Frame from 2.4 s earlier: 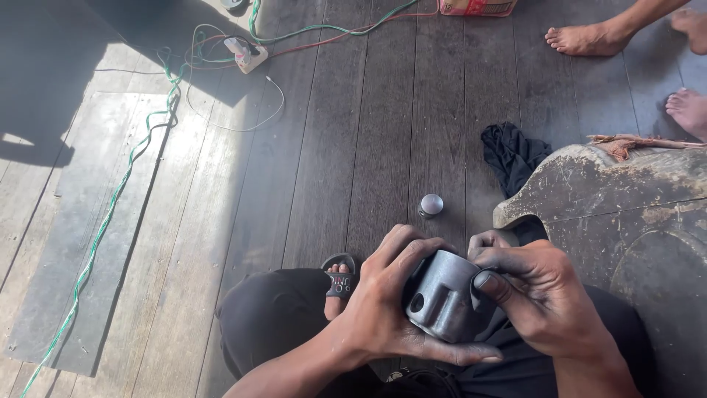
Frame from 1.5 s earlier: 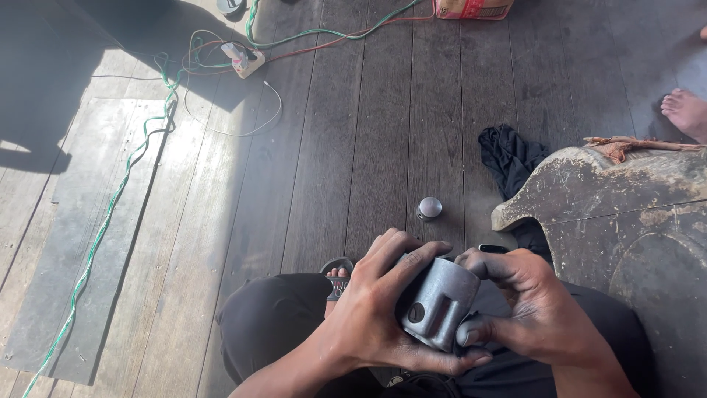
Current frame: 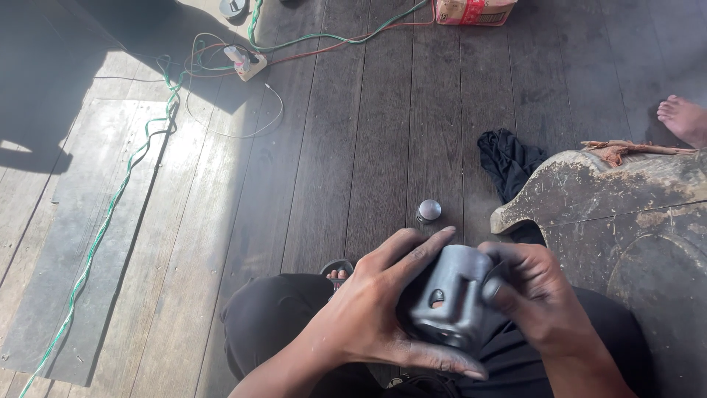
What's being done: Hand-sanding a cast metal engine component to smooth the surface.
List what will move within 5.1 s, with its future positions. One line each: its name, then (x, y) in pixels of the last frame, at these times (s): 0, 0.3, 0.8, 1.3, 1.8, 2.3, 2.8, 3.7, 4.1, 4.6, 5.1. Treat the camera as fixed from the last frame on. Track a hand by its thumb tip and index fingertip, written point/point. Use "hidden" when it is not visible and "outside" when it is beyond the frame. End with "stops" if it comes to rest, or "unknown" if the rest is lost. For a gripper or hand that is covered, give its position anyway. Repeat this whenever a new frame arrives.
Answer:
cast metal engine cover: (451, 295) (466, 285) (445, 287) (437, 280) (440, 277) (451, 283) (449, 281) (452, 278) (453, 277) (512, 256) (484, 268)
folded piece of dark sandpaper: (493, 274) (507, 251) (483, 277) (463, 303) (480, 286) (482, 251) (483, 260) (468, 263) (476, 264) (559, 233) (511, 273)
left hand: (464, 375)/(449, 230) (460, 340)/(458, 232) (447, 322)/(452, 233) (434, 303)/(438, 223) (435, 304)/(442, 222) (442, 304)/(454, 224) (440, 302)/(449, 223) (436, 297)/(450, 226) (425, 295)/(455, 217) (470, 290)/(507, 197) (443, 300)/(477, 209)
right hand: (485, 294)/(473, 285) (504, 270)/(484, 258) (463, 300)/(458, 281) (440, 331)/(447, 285) (447, 313)/(449, 274) (471, 256)/(472, 281) (460, 272)/(461, 278) (451, 280)/(452, 263) (447, 264)/(470, 279) (538, 235)/(533, 257) (490, 277)/(498, 283)

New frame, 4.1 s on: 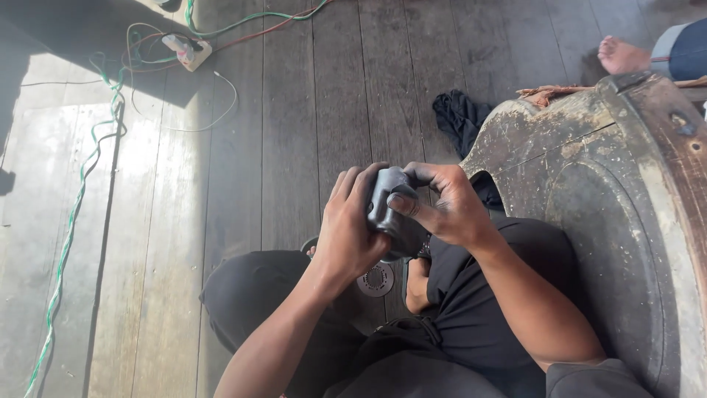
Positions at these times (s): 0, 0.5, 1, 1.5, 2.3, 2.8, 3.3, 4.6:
cast metal engine cover: (392, 210) (438, 185) (414, 197) (409, 198) stops
folded piece of dark sandpaper: (407, 193) (471, 158) (431, 193) (427, 197) (443, 166) (434, 175) (439, 168) (428, 191)
left hand: (375, 232)/(387, 160) (411, 221)/(426, 134) (391, 235)/(404, 150) (398, 233)/(396, 150) (401, 232)/(394, 153) (402, 235)/(395, 150) (403, 235)/(397, 147) (403, 239)/(399, 153)
right hand: (382, 197)/(406, 209) (452, 162)/(457, 184) (411, 197)/(426, 206) (414, 208)/(418, 197) (429, 167)/(431, 192) (419, 179)/(421, 194) (424, 177)/(419, 190) (417, 202)/(422, 205)

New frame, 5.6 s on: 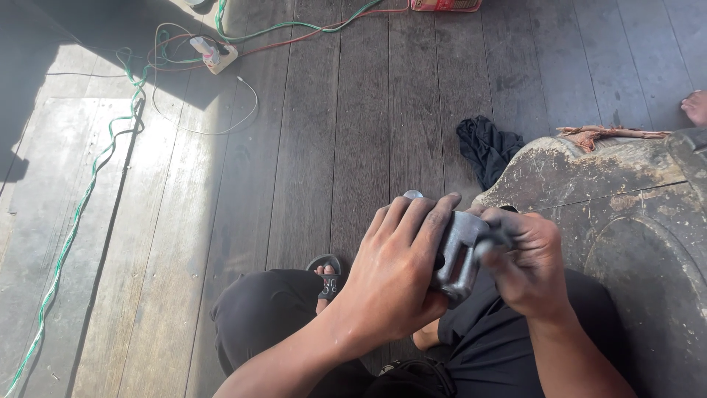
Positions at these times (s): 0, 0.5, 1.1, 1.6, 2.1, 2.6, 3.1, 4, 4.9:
folded piece of dark sandpaper: (494, 239) (491, 238) (485, 265) (495, 234) (506, 219) (487, 251) (504, 219) (505, 230) (503, 232)
right hand: (479, 252)/(474, 256) (469, 251)/(459, 243) (468, 277)/(460, 241) (479, 242)/(464, 230) (491, 226)/(467, 235) (471, 265)/(466, 245) (490, 227)/(468, 239) (493, 237)/(483, 259) (487, 243)/(472, 237)

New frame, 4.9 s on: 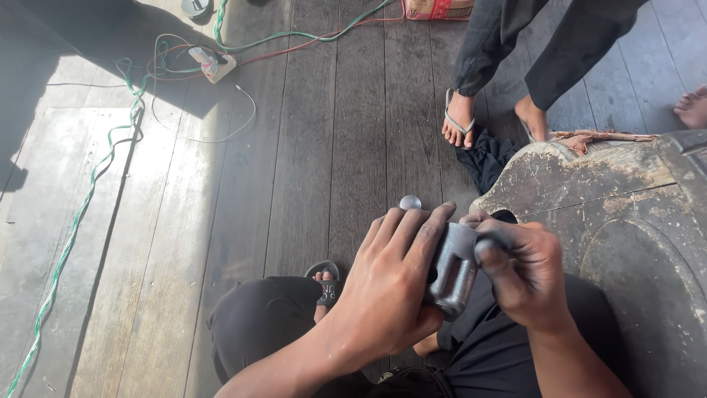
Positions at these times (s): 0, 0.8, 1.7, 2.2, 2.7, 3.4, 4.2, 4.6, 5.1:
folded piece of dark sandpaper: (493, 239) (495, 232) (493, 233) (493, 235) (492, 233) (492, 228) (474, 291) (475, 266) (476, 287)
right hand: (477, 251)/(463, 245) (487, 240)/(462, 233) (480, 241)/(461, 231) (478, 241)/(463, 257) (478, 242)/(459, 244) (482, 233)/(457, 241) (457, 302)/(454, 255) (458, 280)/(452, 256) (440, 324)/(456, 260)

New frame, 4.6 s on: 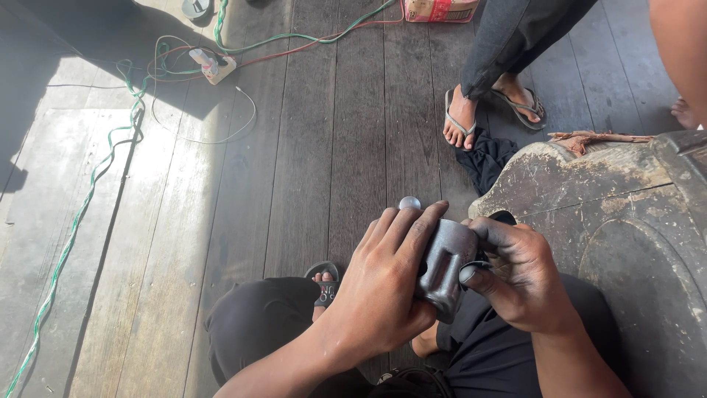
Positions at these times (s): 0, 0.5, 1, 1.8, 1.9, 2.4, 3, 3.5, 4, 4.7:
cast metal engine cover: (445, 268) (447, 262) (444, 250) (462, 258) (470, 265) (465, 252) (463, 234) (475, 234) (466, 231) (487, 243)
folded piece of dark sandpaper: (475, 266) (476, 287) (463, 284) (513, 250) (522, 244) (552, 222) (546, 229) (540, 236) (545, 239) (553, 243)
left hand: (432, 299)/(441, 202) (437, 294)/(437, 198) (433, 288)/(418, 201) (432, 307)/(458, 198) (459, 312)/(448, 192) (462, 261)/(448, 239) (461, 260)/(436, 230) (486, 283)/(435, 232) (473, 282)/(431, 233) (506, 317)/(441, 244)
right hand: (458, 281)/(452, 257) (440, 324)/(456, 260) (443, 300)/(443, 219) (474, 288)/(485, 205) (514, 285)/(497, 204) (526, 235)/(503, 172) (478, 280)/(500, 162) (531, 239)/(506, 169) (466, 295)/(497, 169) (556, 238)/(523, 176)

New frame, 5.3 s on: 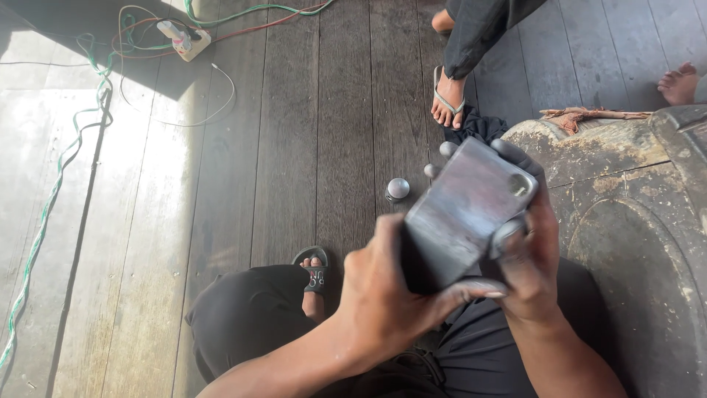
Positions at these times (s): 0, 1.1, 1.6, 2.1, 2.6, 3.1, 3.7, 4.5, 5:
cast metal engine cover: (464, 217) (439, 211) (438, 214) (445, 214) (448, 207) (456, 213) (444, 208) (428, 213) (431, 210)
folded piece of dark sandpaper: (505, 234) (468, 254) (475, 222) (514, 191) (481, 230) (532, 190) (491, 224) (490, 218) (490, 214)
left hand: (482, 288)/(411, 218) (449, 265)/(418, 221) (449, 266)/(422, 229) (462, 273)/(426, 245) (459, 265)/(420, 204) (470, 266)/(428, 216) (469, 271)/(412, 232) (428, 253)/(406, 200) (431, 243)/(411, 198)
right hand: (491, 240)/(495, 143) (452, 276)/(470, 155) (471, 229)/(472, 156) (514, 187)/(484, 161) (467, 239)/(484, 157) (542, 186)/(496, 158) (467, 233)/(483, 150) (449, 282)/(466, 167) (486, 218)/(467, 158)

